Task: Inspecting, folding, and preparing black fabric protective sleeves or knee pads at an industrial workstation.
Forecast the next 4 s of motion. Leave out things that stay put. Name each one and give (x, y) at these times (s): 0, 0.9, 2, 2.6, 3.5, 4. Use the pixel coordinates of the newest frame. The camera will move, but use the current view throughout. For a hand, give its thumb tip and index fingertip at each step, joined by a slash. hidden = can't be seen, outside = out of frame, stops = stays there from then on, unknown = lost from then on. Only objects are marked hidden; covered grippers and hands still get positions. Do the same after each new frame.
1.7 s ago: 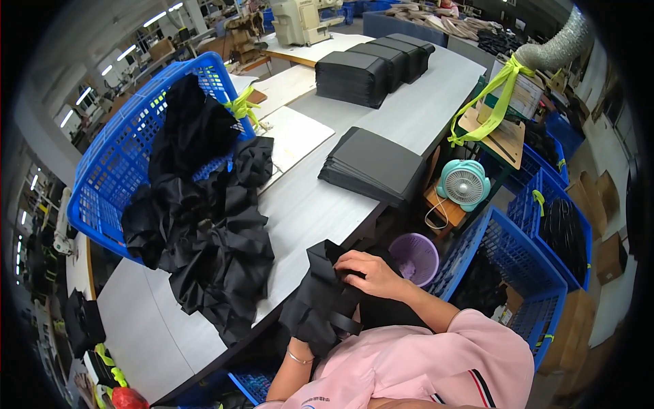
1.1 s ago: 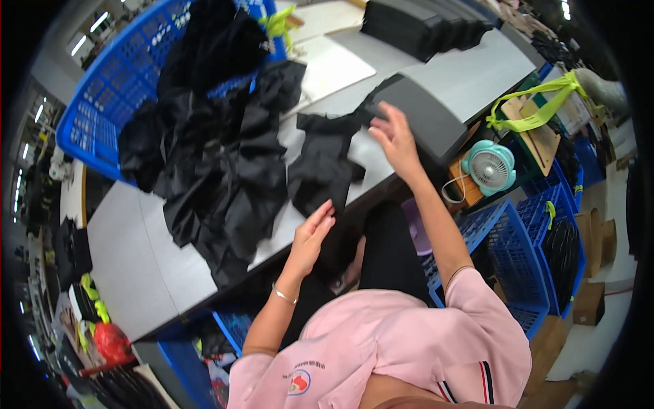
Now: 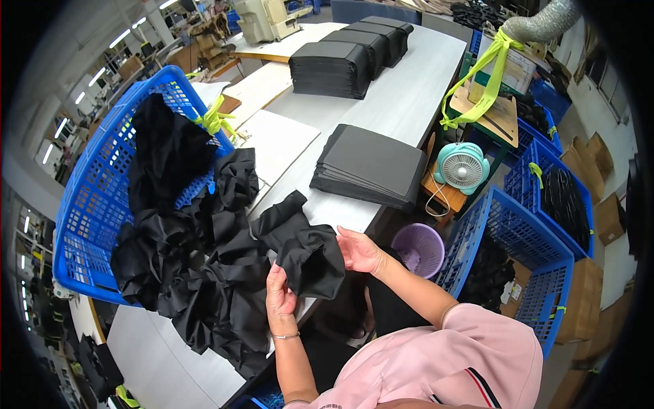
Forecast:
black fabric sleeve with strap: (302, 248) (296, 238) stops
dark gray foam sheet: (375, 158) (375, 158) (372, 157) (368, 159) (298, 308) (355, 285)
left hand: (283, 268)/(283, 254) (289, 269)/(281, 266) (304, 287)/(291, 279) (359, 294)/(354, 280) (335, 323)/(332, 288) (329, 290)/(315, 280)
right hand: (335, 235)/(327, 240) (328, 242)/(327, 233) (386, 173)/(386, 164) (386, 180)/(388, 168) (360, 306)/(362, 303) (385, 297)/(377, 285)

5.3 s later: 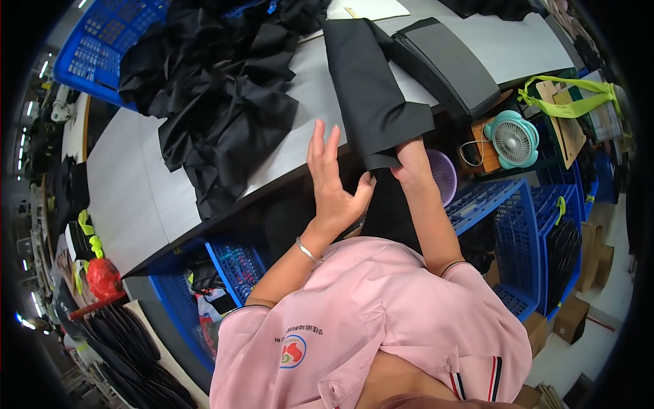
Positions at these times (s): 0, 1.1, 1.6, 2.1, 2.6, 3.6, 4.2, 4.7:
black fabric sleeve with strap: (370, 92) (352, 103) (359, 88) (359, 86) (362, 104) (378, 173) (485, 243) hidden
left hand: (362, 173)/(339, 127) (359, 168)/(354, 124) (326, 147)/(327, 129) (357, 160)/(363, 154) (359, 183)/(364, 176) (350, 185)/(352, 181) (393, 210)/(395, 196) (327, 172)/(328, 162)
right hand: (392, 111)/(381, 103) (379, 125)/(360, 120) (359, 128)/(361, 117) (349, 149)/(341, 126) (346, 158)/(349, 147) (432, 170)/(427, 152) (466, 260)/(472, 254) (447, 227)/(454, 220)

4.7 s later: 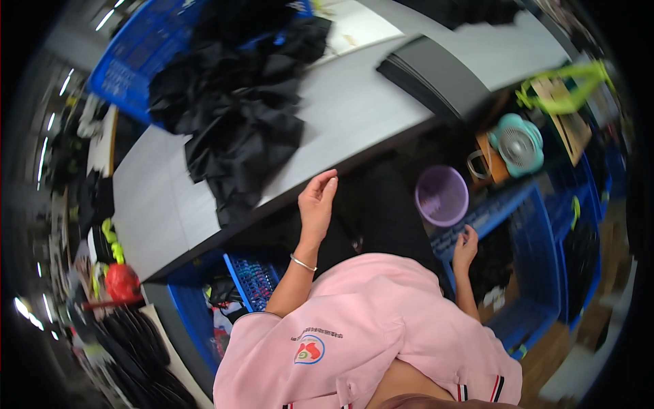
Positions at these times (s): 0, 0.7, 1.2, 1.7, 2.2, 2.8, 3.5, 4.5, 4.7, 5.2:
black fabric sleeve with strap: hidden (272, 133) (318, 118) (379, 157) (393, 174) (394, 134) (380, 143) (371, 212) (381, 228) (333, 193)
left hand: (335, 181)/(336, 173) (302, 174)/(270, 153) (356, 154)/(350, 150) (410, 210)/(407, 188) (346, 140)/(345, 135) (413, 191)/(398, 160) (358, 130)/(363, 127) (353, 185)/(367, 184) (353, 211)/(370, 210) (357, 155)/(344, 127)
right hand: (459, 236)/(466, 228) (288, 145)/(290, 143) (315, 163)/(308, 153) (364, 105)/(358, 98) (369, 120)/(371, 103) (372, 112)/(371, 104) (369, 127)/(364, 120) (362, 158)/(363, 170) (329, 183)/(326, 185) (384, 171)/(380, 162)

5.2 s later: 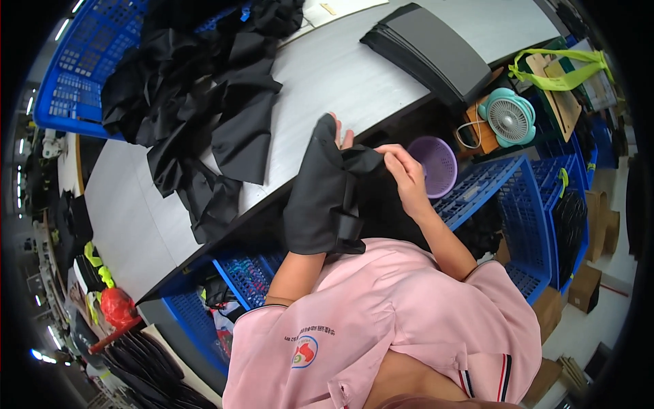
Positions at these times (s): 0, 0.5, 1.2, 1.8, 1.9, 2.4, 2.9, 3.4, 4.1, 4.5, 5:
black fabric sleeve with strap: (325, 194) (312, 190) (326, 169) (309, 126) (315, 99) (336, 83) (352, 80) (353, 75) (346, 84) (345, 77) (337, 78)
left hand: (351, 152)/(332, 118) (340, 170)/(340, 139) (354, 160)/(360, 133) (302, 157)/(302, 136) (298, 143)/(305, 132) (312, 124)/(301, 110) (320, 119)/(315, 111) (313, 114)/(305, 106) (313, 113)/(309, 113) (321, 121)/(311, 127) (313, 122)/(289, 104)
right hand: (380, 164)/(375, 153) (387, 173)/(386, 177) (366, 139)/(366, 106) (378, 110)/(385, 109) (373, 66)/(373, 65) (349, 119)/(347, 113) (335, 126)/(340, 117) (350, 115)/(347, 116) (343, 115)/(338, 110) (332, 119)/(334, 117) (355, 113)/(368, 88)

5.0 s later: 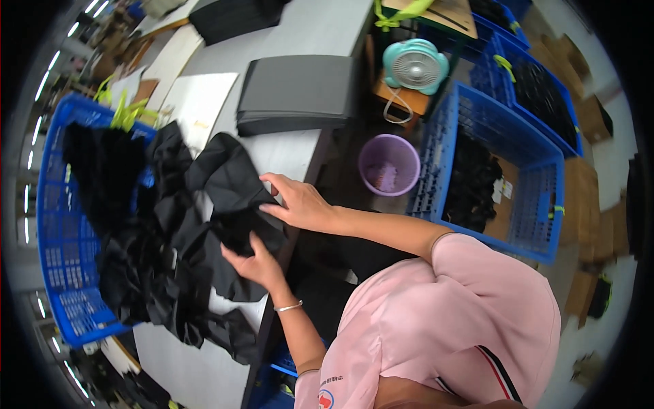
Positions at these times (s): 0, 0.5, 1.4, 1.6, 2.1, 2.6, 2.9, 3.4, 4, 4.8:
black fabric sleeve with strap: (235, 194) (238, 195) (226, 195) (226, 195) (226, 195) (226, 195) (220, 182) (264, 183) (282, 200) (286, 205)
dark gray foam sheet: (298, 86) (298, 86) (296, 83) (296, 81) (260, 293) (270, 286) (281, 246) hidden hidden hidden
left hand: (251, 235)/(224, 236) (245, 249)/(216, 242) (238, 308)/(235, 282) (254, 301)/(257, 275) (280, 329)/(256, 263) (276, 301)/(270, 266) (232, 243)/(229, 237) (325, 235)/(326, 221) (297, 244)/(267, 227) (314, 256)/(288, 241)
right hand: (272, 205)/(264, 179) (275, 141)/(275, 112) (294, 113)/(293, 99) (300, 102)/(299, 98) (325, 302)/(306, 303) (316, 288)/(302, 268) (306, 248)/(293, 232) (322, 221)/(315, 209) (309, 205)/(301, 201) (317, 201)/(299, 202)

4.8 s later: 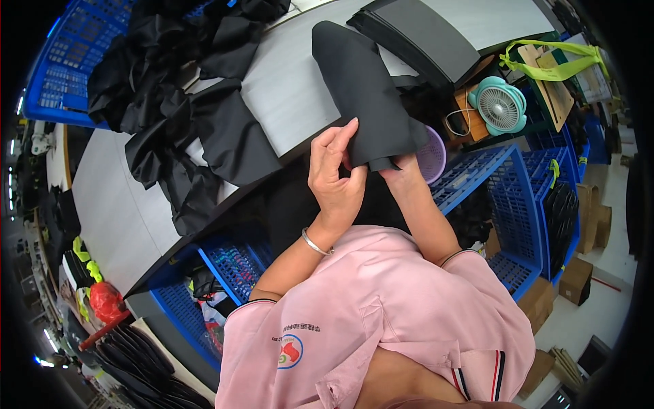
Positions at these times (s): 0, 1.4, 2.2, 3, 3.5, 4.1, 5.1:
black fabric sleeve with strap: (366, 97) (325, 65) (301, 69) (311, 85) (299, 77) (317, 102) (363, 180)
left hand: (353, 158)/(355, 122) (294, 144)/(292, 125) (321, 148)/(327, 137) (305, 155)/(303, 155) (351, 113)/(357, 108) (296, 147)/(299, 148) (317, 178)/(330, 170)
right hand: (392, 117)/(372, 106) (304, 103)/(306, 90) (304, 149)/(310, 147) (315, 142)/(322, 140) (305, 138)/(300, 121) (326, 161)/(328, 153) (385, 172)/(366, 164)

